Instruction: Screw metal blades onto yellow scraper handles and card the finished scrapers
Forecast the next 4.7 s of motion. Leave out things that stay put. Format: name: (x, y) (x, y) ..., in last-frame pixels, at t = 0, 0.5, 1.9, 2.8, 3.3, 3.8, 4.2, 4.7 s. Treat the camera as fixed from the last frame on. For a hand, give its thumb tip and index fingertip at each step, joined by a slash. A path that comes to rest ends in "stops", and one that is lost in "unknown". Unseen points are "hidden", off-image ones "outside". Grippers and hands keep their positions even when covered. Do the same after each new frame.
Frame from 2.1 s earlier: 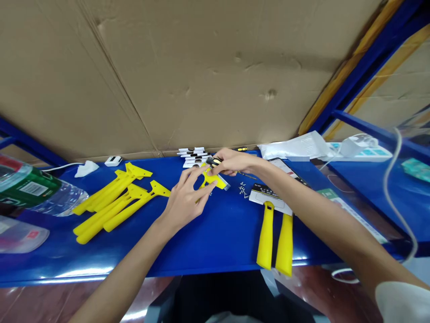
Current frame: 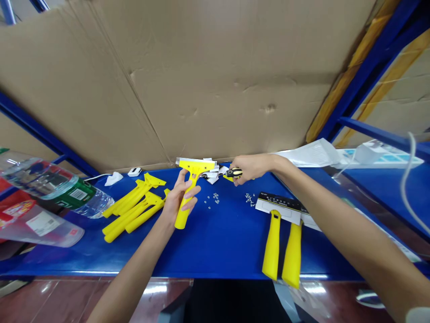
yellow scraper with metal blade: (189, 190) (192, 190) (199, 200) (214, 255) (193, 244) (205, 190) (208, 196) (206, 196)
black and yellow screwdriver: (236, 172) (231, 156) (228, 166) (250, 201) (251, 192) (251, 186) (252, 183) (250, 162)
left hand: (193, 182)/(190, 167) (197, 182)/(192, 171) (205, 189)/(203, 176) (221, 240)/(213, 217) (194, 228)/(190, 210) (211, 182)/(207, 168) (216, 187)/(213, 175) (214, 186)/(213, 174)
right hand: (237, 186)/(240, 181) (217, 171)/(219, 169) (219, 181)/(222, 176) (234, 218)/(238, 208) unknown

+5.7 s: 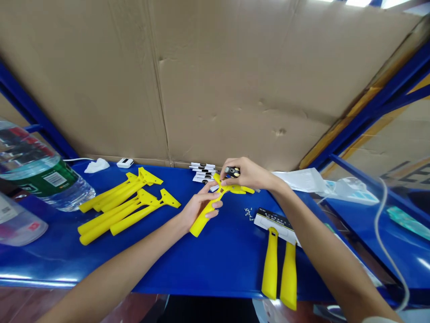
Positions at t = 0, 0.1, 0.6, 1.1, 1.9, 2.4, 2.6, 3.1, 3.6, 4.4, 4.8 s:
black and yellow screwdriver: (233, 172) (233, 172) (235, 174) (235, 174) (237, 174) (272, 140) (270, 144) (253, 155) (252, 156) (249, 160) (248, 161)
left hand: (222, 195)/(218, 184) (222, 196)/(218, 185) (225, 199)/(221, 187) (227, 200)/(223, 189) (226, 199)/(223, 189) (215, 188)/(214, 174) (215, 187)/(213, 173) (215, 187)/(213, 175) (215, 187)/(213, 176) (218, 190)/(217, 177) (218, 190)/(216, 179)
right hand: (222, 183)/(222, 181) (223, 183)/(223, 181) (226, 186)/(227, 184) (227, 188)/(229, 185) (227, 189)/(234, 183) (262, 146)/(266, 117) (260, 155)/(271, 129) (244, 169)/(244, 150) (243, 170)/(243, 154) (245, 166)/(242, 157) (245, 168)/(243, 158)

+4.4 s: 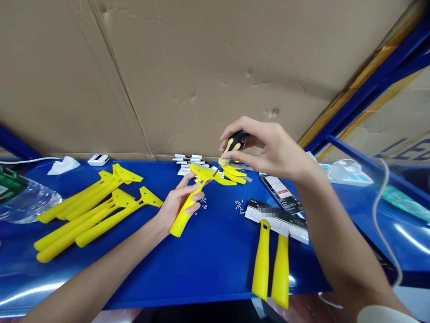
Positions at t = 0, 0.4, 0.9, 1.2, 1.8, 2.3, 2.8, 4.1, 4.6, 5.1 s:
right hand: (226, 158)/(223, 146) (227, 160)/(225, 146) (222, 161)/(228, 151) (225, 156)/(228, 149) (225, 162)/(224, 149) (225, 162)/(229, 152) (224, 164)/(223, 147) (222, 162)/(223, 154) (222, 165)/(220, 153) (226, 163)/(222, 158)

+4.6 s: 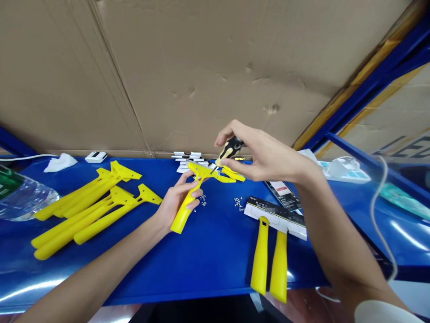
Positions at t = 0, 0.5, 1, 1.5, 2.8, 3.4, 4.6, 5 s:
left hand: (199, 182)/(197, 166) (198, 182)/(196, 166) (197, 180)/(193, 165) (196, 180)/(194, 167) (199, 181)/(194, 170) (200, 183)/(197, 169) (204, 188)/(201, 174) (206, 188)/(202, 175)
right hand: (222, 162)/(220, 149) (226, 160)/(222, 154) (225, 159)/(223, 154) (227, 160)/(222, 159) (224, 158)/(219, 152) (218, 160)/(220, 154) (219, 161)/(218, 151) (215, 164)/(216, 155)

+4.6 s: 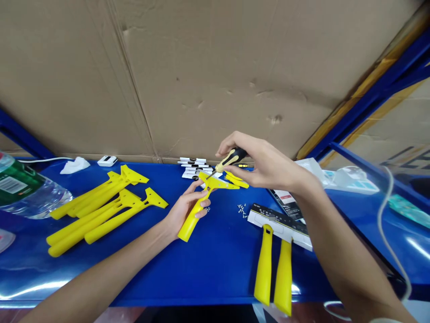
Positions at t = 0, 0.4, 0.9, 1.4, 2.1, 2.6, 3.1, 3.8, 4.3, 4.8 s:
right hand: (224, 168)/(223, 158) (221, 170)/(221, 162) (220, 171)/(223, 160) (222, 168)/(223, 160) (221, 169)/(224, 157) (220, 171)/(222, 160) (219, 171)/(220, 153) (220, 168)/(222, 154) (218, 170)/(220, 158) (216, 168)/(221, 156)

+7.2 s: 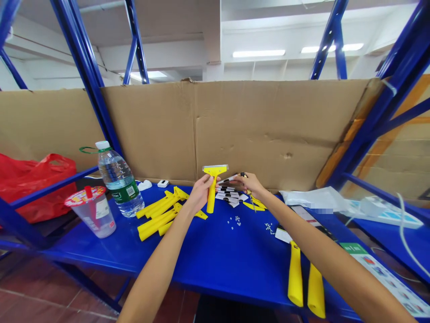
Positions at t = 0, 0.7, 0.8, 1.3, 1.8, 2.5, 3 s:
yellow scraper with metal blade: (213, 188) (215, 198) (217, 198) (219, 199) (245, 162) (256, 171) (254, 174)
black and yellow screwdriver: (243, 176) (288, 203) (289, 204) (289, 215) stops
black and white folded packaging card: (230, 179) (262, 179) (267, 182) (266, 201) (254, 198) (255, 197) (265, 199)
left hand: (215, 177)/(215, 175) (215, 174)/(224, 188) (219, 175)/(225, 188) (225, 184)/(218, 189) (235, 135)/(246, 156) (263, 152)/(265, 162) (254, 155)/(258, 168)
right hand: (233, 177)/(233, 178) (278, 180)/(279, 193) (285, 178)/(283, 193) (281, 185)/(281, 196) (272, 199)/(268, 198) (273, 198)/(273, 199) (270, 195)/(270, 198)

